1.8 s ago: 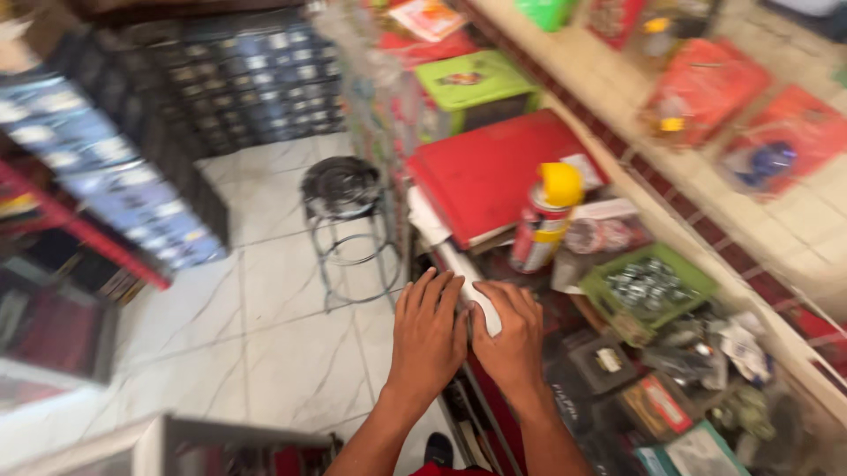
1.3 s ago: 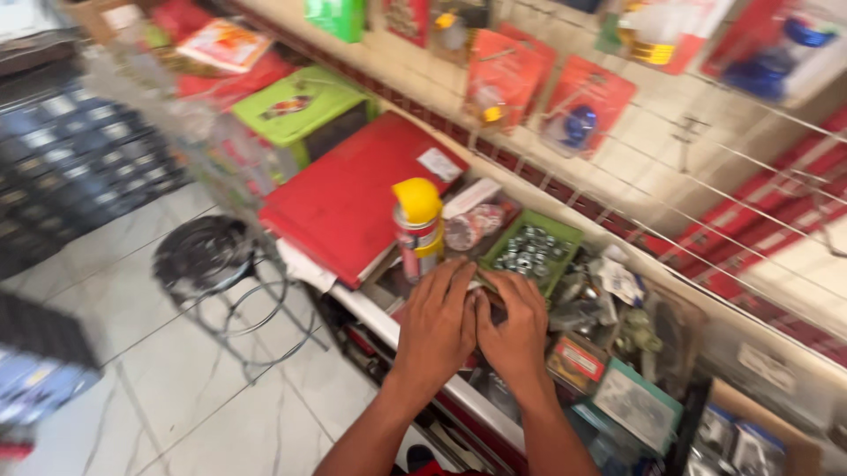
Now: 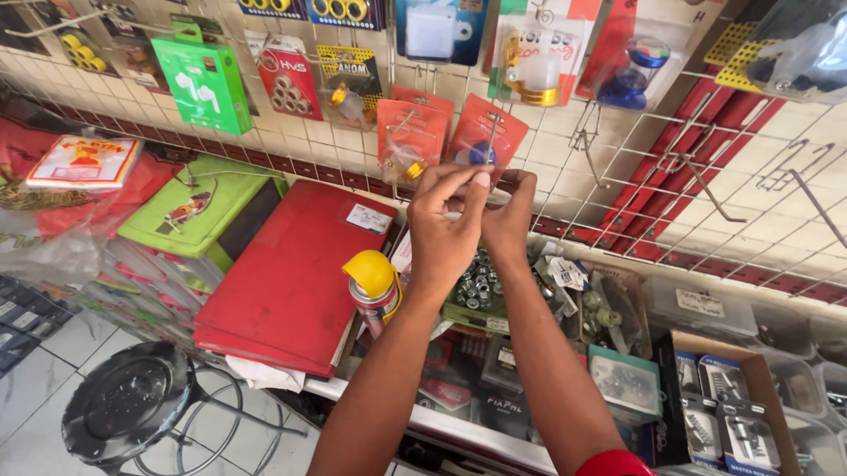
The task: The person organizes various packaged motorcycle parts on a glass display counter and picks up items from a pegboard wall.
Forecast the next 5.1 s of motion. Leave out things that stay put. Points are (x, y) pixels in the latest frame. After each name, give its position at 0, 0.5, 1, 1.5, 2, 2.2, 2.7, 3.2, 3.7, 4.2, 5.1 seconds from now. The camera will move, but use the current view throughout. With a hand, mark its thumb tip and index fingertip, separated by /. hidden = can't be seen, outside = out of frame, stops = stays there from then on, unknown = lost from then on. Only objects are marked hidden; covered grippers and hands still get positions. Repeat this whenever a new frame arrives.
orange blister pack with blue part: (486, 143) (491, 183) (492, 214) (486, 234) (432, 309) (401, 346) outside outside hidden hidden hidden
left hand: (484, 178)/(487, 167) (484, 178)/(467, 150) (485, 179)/(480, 181) (476, 270)/(463, 224) (444, 342)/(420, 312) (420, 378)/(395, 356) outside outside unknown
right hand: (466, 186)/(502, 172) (478, 228)/(492, 203) (480, 260)/(493, 226) (484, 287)/(492, 249) (450, 341)/(440, 320) (431, 374)/(415, 348) outside outside outside unknown

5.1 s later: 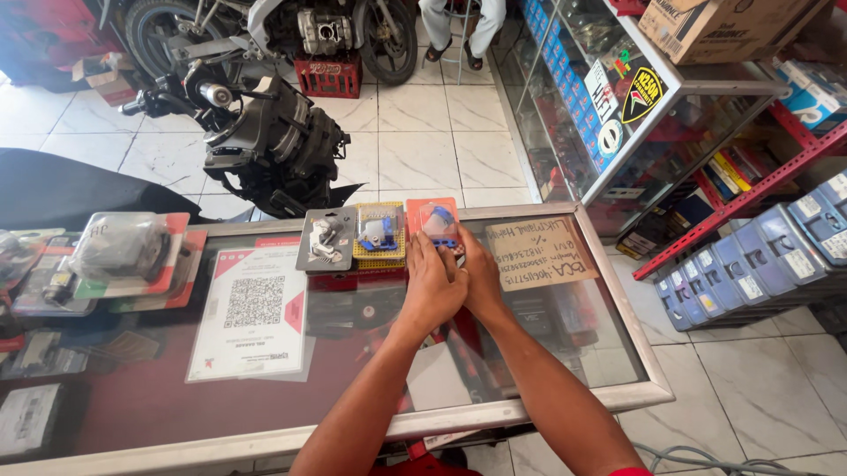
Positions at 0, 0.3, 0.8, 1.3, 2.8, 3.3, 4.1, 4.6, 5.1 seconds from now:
left hand: (461, 270)/(417, 234) (464, 277)/(419, 237) (466, 306)/(436, 260) (554, 443)/(567, 393) outside unknown
right hand: (442, 251)/(456, 223) (440, 251)/(455, 228) (467, 267)/(484, 244) (574, 426)/(593, 404) unknown

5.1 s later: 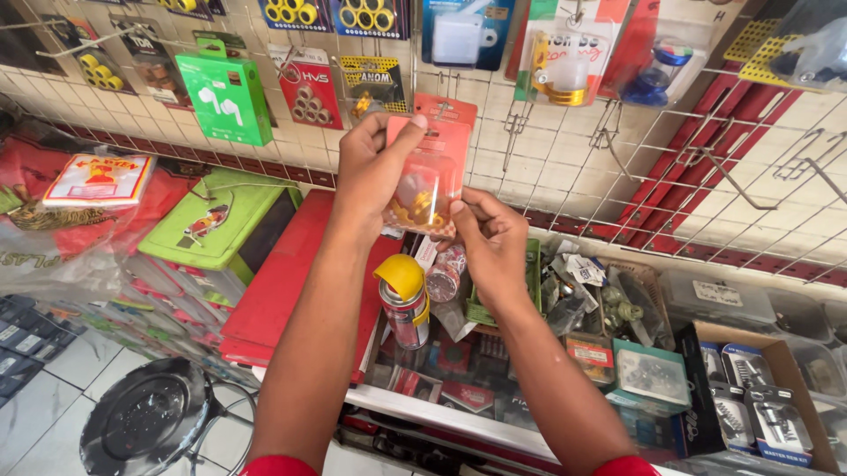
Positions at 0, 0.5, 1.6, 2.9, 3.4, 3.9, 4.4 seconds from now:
orange blister pack with gold part: (425, 176) (393, 227) outside hidden hidden hidden hidden
left hand: (419, 118)/(418, 124) (408, 259)/(395, 201) outside unknown
right hand: (457, 204)/(445, 193) (442, 245)/(432, 230) outside unknown

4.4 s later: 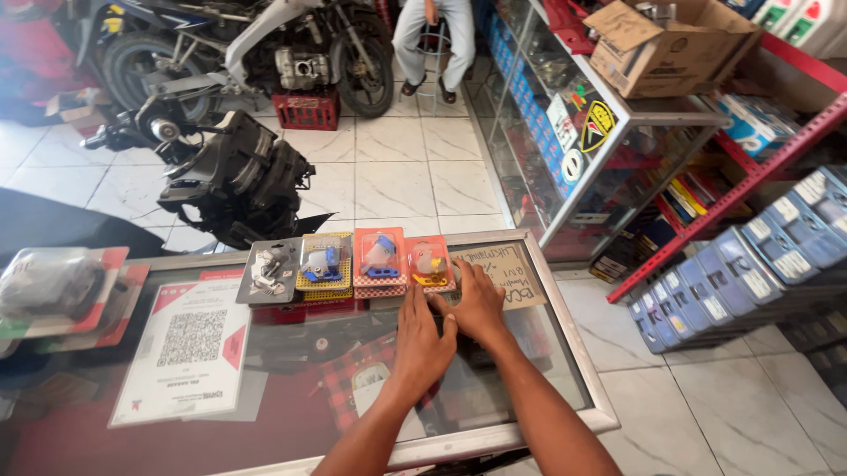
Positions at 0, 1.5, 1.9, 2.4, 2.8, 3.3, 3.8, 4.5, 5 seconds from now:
left hand: (450, 317)/(417, 285) outside unknown
right hand: (430, 298)/(454, 262) outside unknown

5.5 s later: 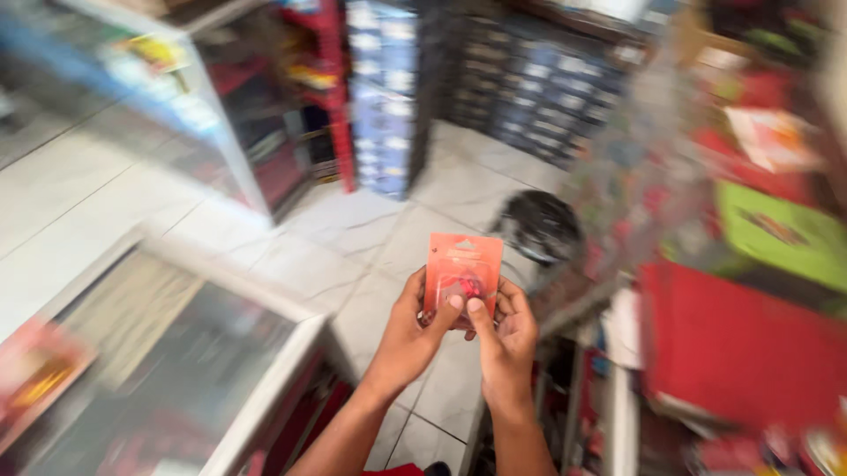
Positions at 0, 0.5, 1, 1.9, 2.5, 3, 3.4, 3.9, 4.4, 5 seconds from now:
orange blister pack with red part: (463, 279) (213, 367) (112, 357) (39, 344) (41, 341) (42, 344) (39, 346) (36, 345) (36, 345) hidden
left hand: (457, 297)/(448, 263) (210, 382)/(159, 356) (162, 374)/(87, 376) (108, 340)/(25, 360) (92, 368)/(27, 363) (101, 365)/(29, 367) (102, 364)/(23, 373) (183, 361)/(122, 339) (353, 333)/(346, 295) (585, 321)/(600, 284)
right hand: (473, 301)/(484, 276) (234, 408)/(242, 327) (158, 369)/(124, 318) (81, 359)/(53, 306) (94, 356)/(44, 286) (83, 365)/(37, 316) (84, 369)/(36, 310) (189, 336)/(165, 283) (364, 323)/(374, 277) (602, 318)/(633, 287)

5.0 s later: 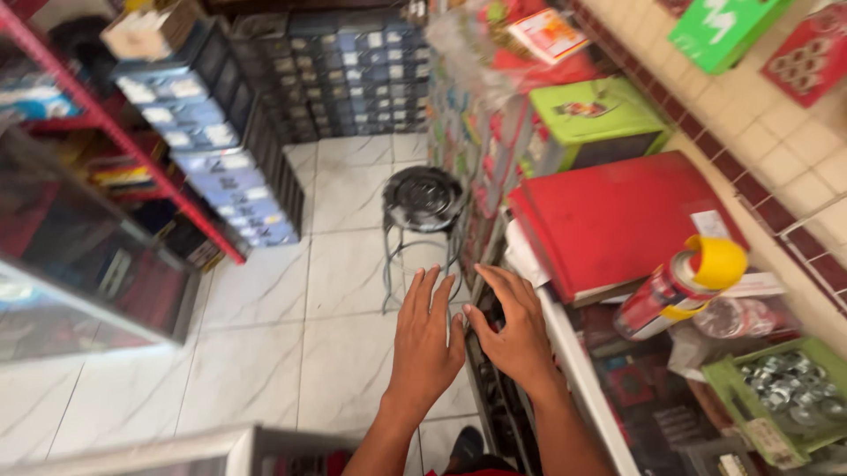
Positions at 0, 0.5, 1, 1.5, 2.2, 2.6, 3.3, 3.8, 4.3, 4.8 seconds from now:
yellow and black ANOM blister pack: hidden outside outside outside outside outside (798, 122) (632, 197) (447, 217) (250, 299)
left hand: (457, 317)/(450, 278) (570, 240)/(579, 195) (648, 171)/(677, 120) (784, 105)/(809, 53) outside (838, 42)/outside (753, 113)/(781, 64) (615, 202)/(620, 175) (441, 233)/(436, 216) (247, 315)/(214, 300)
right hand: (469, 307)/(477, 264) (585, 236)/(611, 197) (630, 183)/(664, 143) (787, 120)/outside (837, 85)/outside (811, 69)/outside (759, 140)/(813, 116) (625, 222)/(652, 198) (456, 237)/(463, 207) (274, 327)/(277, 266)

